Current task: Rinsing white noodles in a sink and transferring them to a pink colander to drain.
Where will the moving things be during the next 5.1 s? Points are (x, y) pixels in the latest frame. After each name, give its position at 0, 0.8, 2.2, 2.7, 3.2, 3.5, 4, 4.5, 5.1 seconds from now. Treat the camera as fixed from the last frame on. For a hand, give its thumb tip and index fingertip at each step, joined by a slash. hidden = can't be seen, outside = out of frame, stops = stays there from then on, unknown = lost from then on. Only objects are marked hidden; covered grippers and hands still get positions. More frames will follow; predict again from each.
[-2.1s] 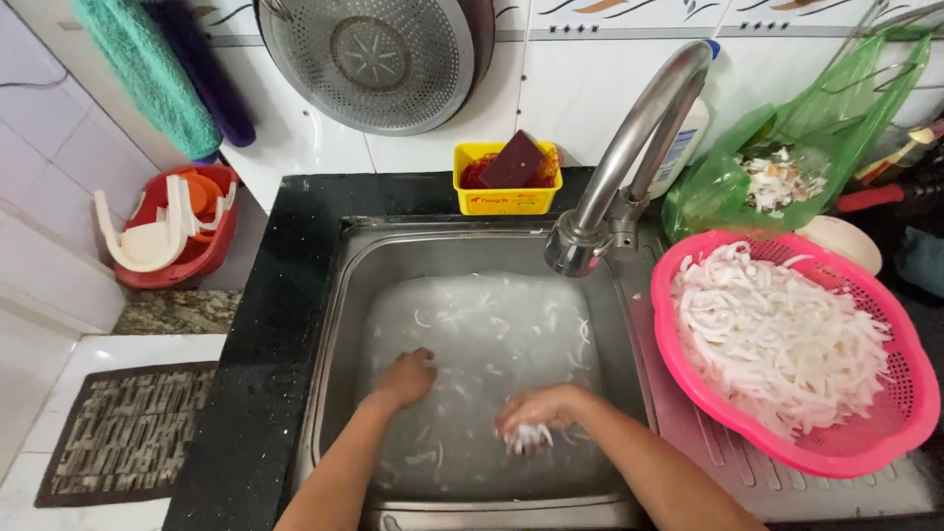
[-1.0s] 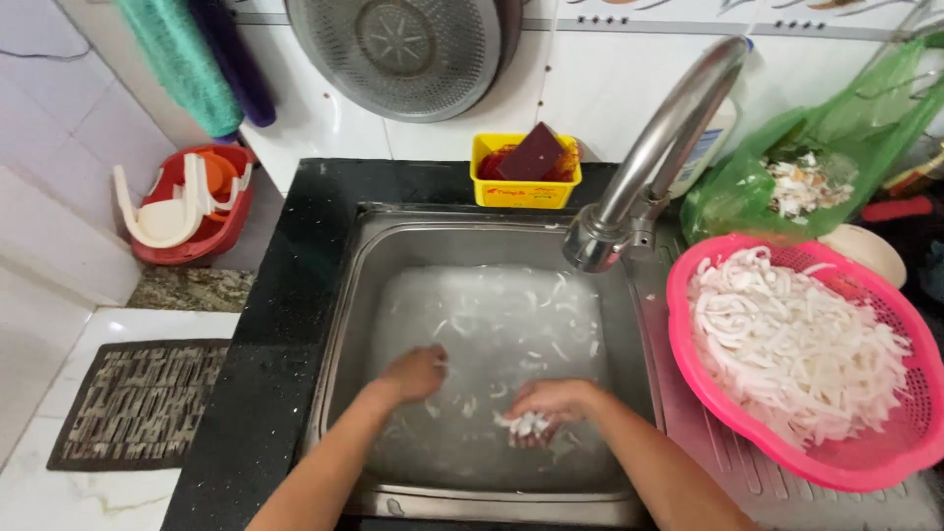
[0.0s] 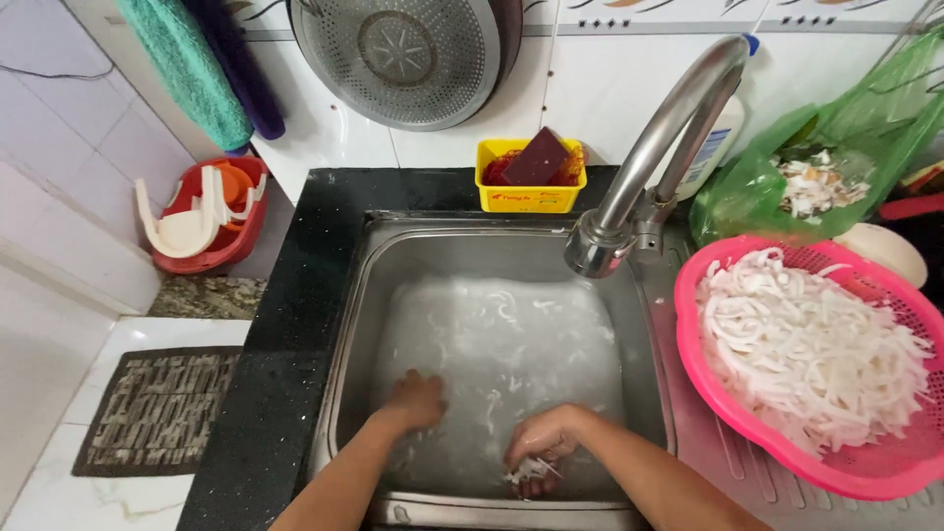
handful of white noodles: (533, 472) (553, 469) hidden hidden hidden (543, 451) (542, 472) (537, 406) (538, 440)
left hand: (443, 400)/(436, 393) (531, 458)/(534, 468) (533, 465)/(538, 444) (483, 360)/(474, 334) (541, 427)/(528, 387) (531, 460)/(533, 451) (540, 458)/(556, 475) (435, 358)/(434, 346) (508, 455)/(494, 433)
right hand: (505, 475)/(516, 493) (537, 450)/(542, 463) (535, 383)/(535, 381) (555, 346)/(562, 340) (540, 433)/(539, 415) (556, 470)/(569, 463) (539, 458)/(537, 464) (514, 383)/(524, 407) (514, 408)/(521, 411)

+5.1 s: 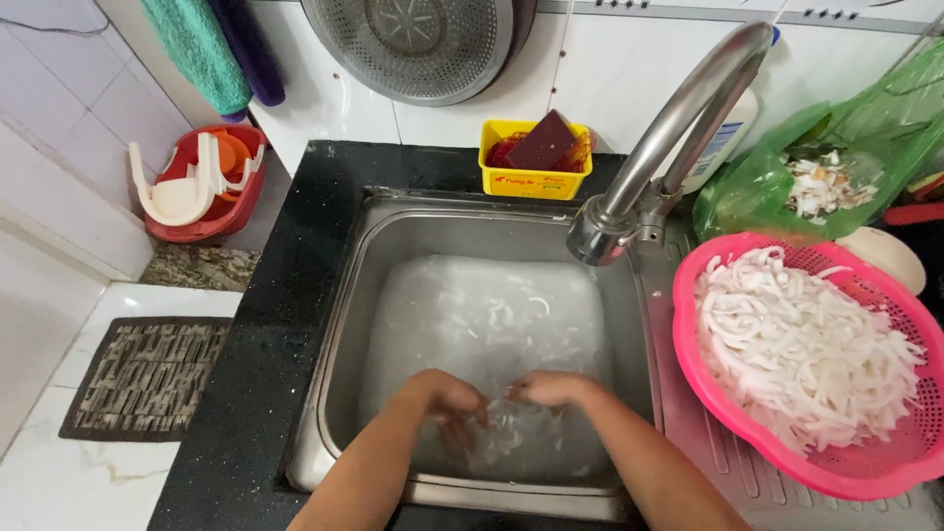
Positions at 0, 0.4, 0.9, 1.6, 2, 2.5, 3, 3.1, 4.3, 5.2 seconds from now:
handful of white noodles: (528, 424) (527, 452) (514, 441) (888, 268) hidden hidden hidden hidden hidden hidden
small handful of white noodles: hidden hidden hidden hidden hidden hidden hidden hidden (507, 321) (468, 470)
left hand: (499, 437)/(486, 416) (512, 448)/(516, 455) (449, 350)/(452, 361) (439, 345)/(439, 339) (426, 327)/(416, 303) (482, 354)/(462, 302) (444, 303)/(431, 284) (463, 306)/(452, 282) (506, 311)/(512, 309) (459, 348)/(467, 328)
right hand: (506, 393)/(513, 396) (510, 435)/(512, 447) (490, 426)/(500, 453) (854, 290)/(852, 257) (597, 329)/(581, 319) (512, 341)/(544, 300) (548, 304)/(571, 293) (539, 307)/(555, 291) (512, 316)/(508, 317) (440, 466)/(450, 473)

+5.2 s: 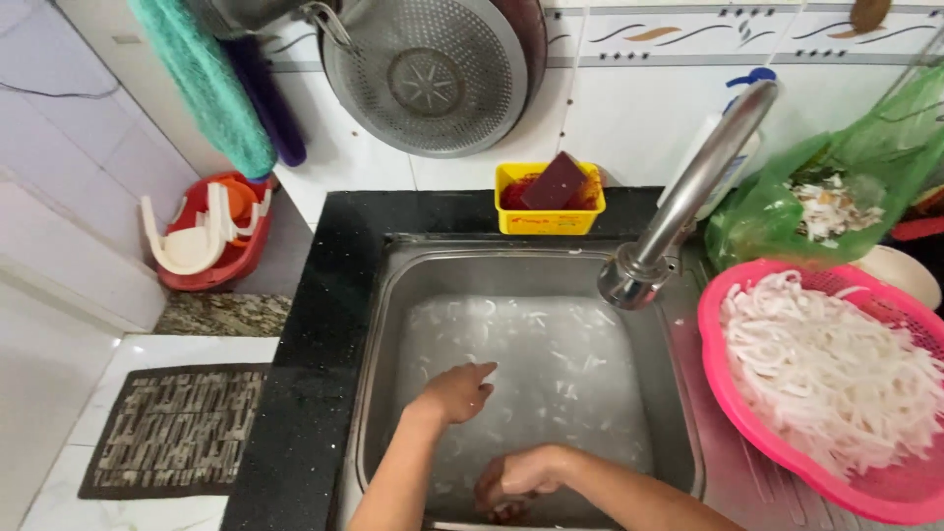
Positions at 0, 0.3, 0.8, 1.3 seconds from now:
small handful of white noodles: (506, 510) (491, 507) (465, 502) (439, 496)
left hand: (488, 385)/(492, 363) (443, 351)/(447, 336) (452, 351)/(457, 335) (450, 348)/(456, 332)
right hand: (477, 508)/(489, 514) (489, 347)/(506, 367) (427, 429)/(432, 444) (414, 467)/(425, 484)

